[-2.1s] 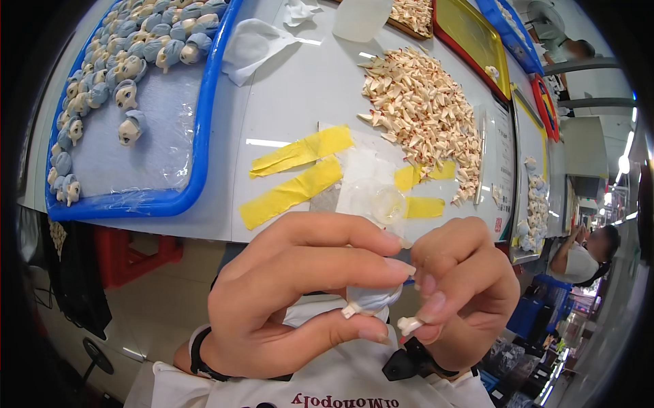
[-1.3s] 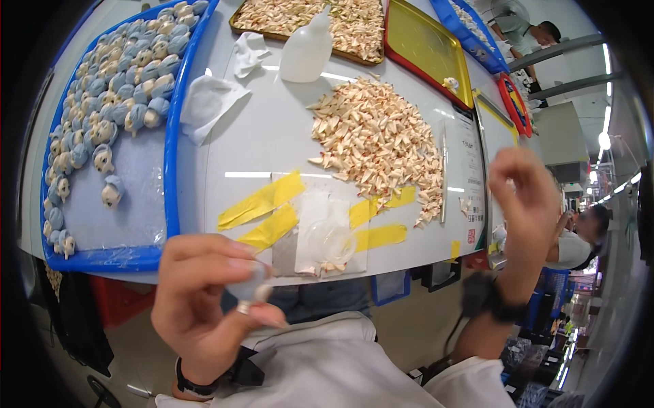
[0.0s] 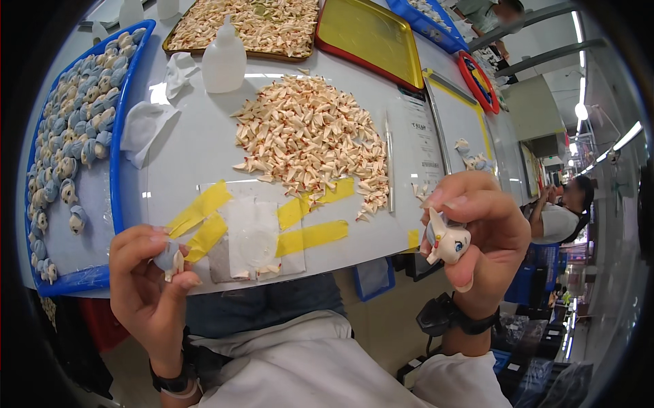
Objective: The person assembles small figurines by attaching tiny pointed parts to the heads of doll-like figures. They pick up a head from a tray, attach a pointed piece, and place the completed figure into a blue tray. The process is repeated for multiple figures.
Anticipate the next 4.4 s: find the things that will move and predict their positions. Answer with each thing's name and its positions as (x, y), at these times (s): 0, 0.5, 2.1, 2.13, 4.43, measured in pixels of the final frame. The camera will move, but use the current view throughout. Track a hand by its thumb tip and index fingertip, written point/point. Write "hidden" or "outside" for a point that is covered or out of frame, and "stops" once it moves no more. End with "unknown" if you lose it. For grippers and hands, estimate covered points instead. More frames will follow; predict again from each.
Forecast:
blue-haired doll head: (169, 258) hidden (173, 258) (173, 258) (183, 254)
blue-haired doll head with pointed ears: (448, 242) (441, 253) (416, 255) (416, 256) (380, 32)
right hand: (460, 301)/(450, 201) (453, 321)/(445, 216) (404, 296)/(418, 220) (405, 298)/(418, 224) (468, 208)/(471, 194)

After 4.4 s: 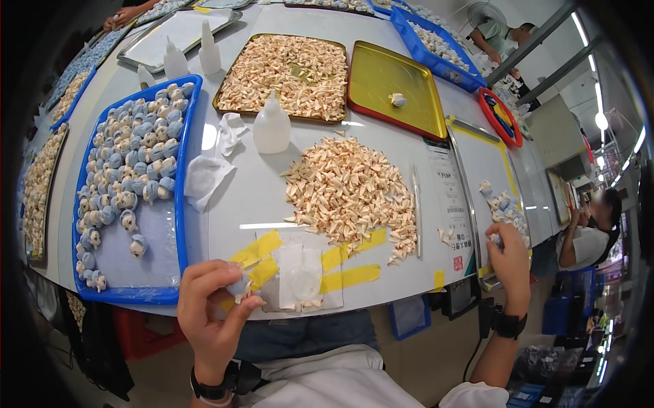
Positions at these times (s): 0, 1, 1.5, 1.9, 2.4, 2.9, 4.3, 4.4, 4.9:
blue-haired doll head: (239, 286) (246, 297) (242, 292) (237, 312) (275, 345) (311, 371) (299, 349) (303, 354) (299, 350)
blue-haired doll head with pointed ears: (398, 100) (395, 89) (445, 277) (422, 324) (375, 363) (466, 267) hidden hidden hidden
left hand: (260, 298)/(233, 273) (267, 307)/(241, 282) (257, 303)/(234, 276) (255, 326)/(237, 298) (360, 371)/(354, 358) (341, 381)/(342, 374) (321, 366)/(305, 339) (324, 378)/(306, 337) (305, 392)/(300, 327)
right hand: (492, 246)/(494, 232) (417, 109)/(410, 93) (439, 294)/(444, 257) (405, 340)/(429, 301) (373, 380)/(380, 349) (465, 270)/(472, 249) (406, 307)/(410, 297) (411, 302)/(412, 293) (392, 317)/(392, 306)

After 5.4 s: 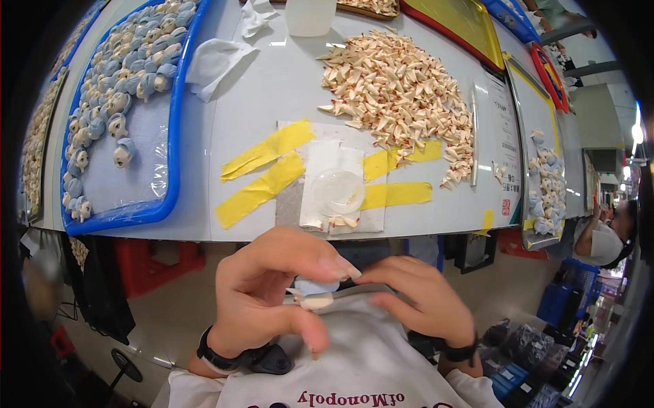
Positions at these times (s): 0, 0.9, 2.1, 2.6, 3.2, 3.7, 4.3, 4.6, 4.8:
blue-haired doll head: (315, 290) (308, 279) (317, 276) (326, 274) (328, 276) (322, 269) (316, 270) (313, 275) (316, 277)
small pointed ear piece: hidden hidden hidden hidden (468, 205) (468, 207) (454, 198) (460, 198) (474, 212)
left hand: (329, 372)/(309, 272) (329, 332)/(313, 257) (337, 324)/(315, 255) (342, 322)/(324, 256) (350, 336)/(319, 253) (309, 326)/(311, 239) (332, 311)/(300, 233) (330, 321)/(304, 245) (333, 325)/(306, 251)
right hand: (379, 303)/(370, 279) (507, 150)/(505, 145) (528, 176)/(532, 157) (515, 178)/(516, 173) (500, 199)/(504, 188) (473, 215)/(480, 203) (473, 199)/(476, 188) (472, 205)/(478, 197) (481, 216)/(490, 209)

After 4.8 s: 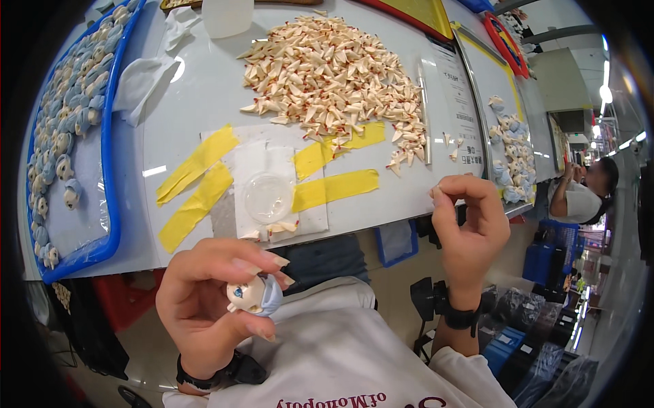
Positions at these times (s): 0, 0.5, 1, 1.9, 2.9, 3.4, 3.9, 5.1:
blue-haired doll head: (254, 294) (258, 299) (227, 289) (241, 301) (341, 288) (524, 160) hidden hidden
small pointed ear piece: (431, 193) (423, 220) (334, 193) (285, 299) hidden hidden hidden hidden
left hand: (283, 340)/(239, 269) (284, 343)/(243, 272) (250, 334)/(216, 257) (275, 360)/(237, 265) (204, 312)/(192, 294) (44, 268)/(30, 240) (61, 209)/(52, 170) (67, 209)/(61, 185)
right hand: (438, 197)/(447, 188) (421, 226)/(428, 209) (341, 192)/(344, 179) (286, 298)/(282, 300) (343, 341)/(345, 253) (515, 172)/(519, 150) (518, 181)/(520, 162) (530, 182)/(533, 166)

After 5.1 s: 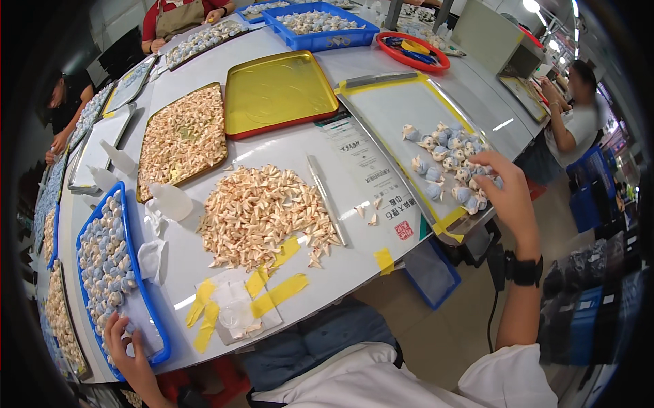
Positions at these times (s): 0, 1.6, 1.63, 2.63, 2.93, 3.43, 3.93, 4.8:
blue-haired doll head with pointed ears: hidden (449, 149) (450, 149) (430, 155) stops
blue-haired doll head with pointed ears: (434, 174) (434, 174) (434, 174) (434, 174) (434, 174) (443, 167) (433, 184) (430, 190)
right hand: (482, 180)/(476, 162) (454, 148)/(446, 145) (455, 148)/(447, 148) (454, 168)/(443, 151) (445, 178)/(436, 163) (451, 171)/(443, 160) (448, 187)/(441, 172) (437, 179)/(423, 162)

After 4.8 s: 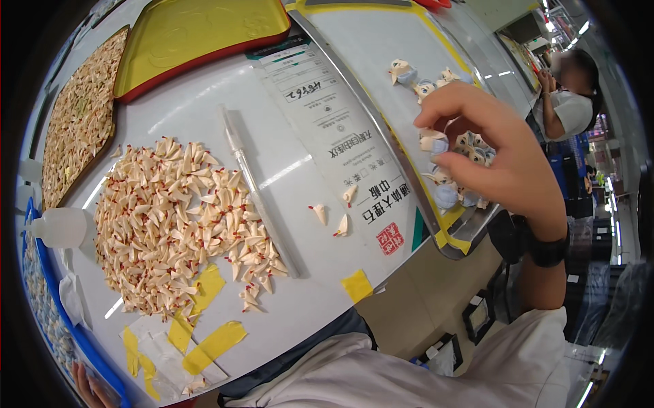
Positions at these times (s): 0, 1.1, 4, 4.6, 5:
blue-haired doll head with pointed ears: (433, 142) (481, 173) (455, 390) outside outside
right hand: (451, 159)/(433, 127) (506, 147)/(477, 155) outside/(455, 373) outside/(422, 392) outside/(411, 390)

